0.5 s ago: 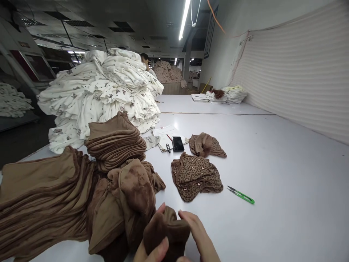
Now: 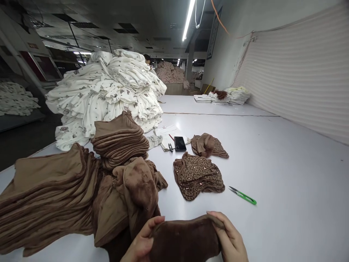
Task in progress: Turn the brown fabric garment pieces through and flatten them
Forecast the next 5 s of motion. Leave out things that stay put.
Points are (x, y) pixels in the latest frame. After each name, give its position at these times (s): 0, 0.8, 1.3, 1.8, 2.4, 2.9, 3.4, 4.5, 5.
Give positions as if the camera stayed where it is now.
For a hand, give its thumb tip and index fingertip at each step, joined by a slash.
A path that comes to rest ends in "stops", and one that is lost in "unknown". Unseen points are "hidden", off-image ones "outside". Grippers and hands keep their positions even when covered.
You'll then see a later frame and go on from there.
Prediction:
brown fabric garment piece: (184, 240) (181, 237) (179, 240) (183, 246) (185, 248) (183, 245) (185, 244) (195, 234) (189, 230)
right hand: (216, 222)/(210, 215) (196, 206)/(194, 196) (188, 224)/(185, 232) (186, 215)/(184, 226) (192, 210)/(189, 218) (191, 209)/(187, 217) (189, 209)/(185, 213) (210, 200)/(211, 189) (203, 229)/(192, 217)

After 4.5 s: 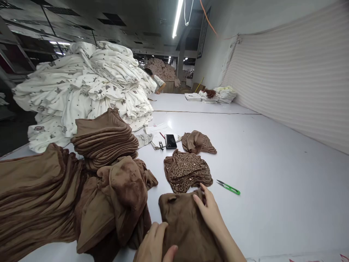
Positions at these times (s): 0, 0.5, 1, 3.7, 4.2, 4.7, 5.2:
brown fabric garment piece: (184, 227) (178, 224) (185, 223) (184, 203) stops
brown fabric garment piece: (127, 186) (127, 186) (127, 186) hidden hidden (171, 231) (171, 232)
right hand: (199, 194)/(199, 183) (191, 222)/(181, 211) (202, 209)/(201, 209) unknown

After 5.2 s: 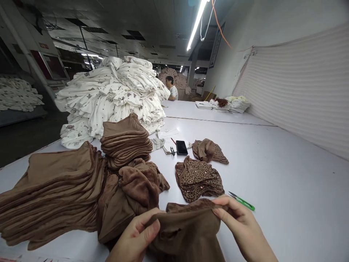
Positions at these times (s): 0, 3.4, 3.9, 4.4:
brown fabric garment piece: (188, 234) hidden (190, 230) (189, 216)

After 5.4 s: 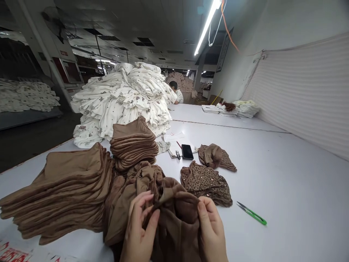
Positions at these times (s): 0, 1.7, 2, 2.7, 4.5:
brown fabric garment piece: (176, 218) hidden (190, 239) (192, 230) (192, 215)

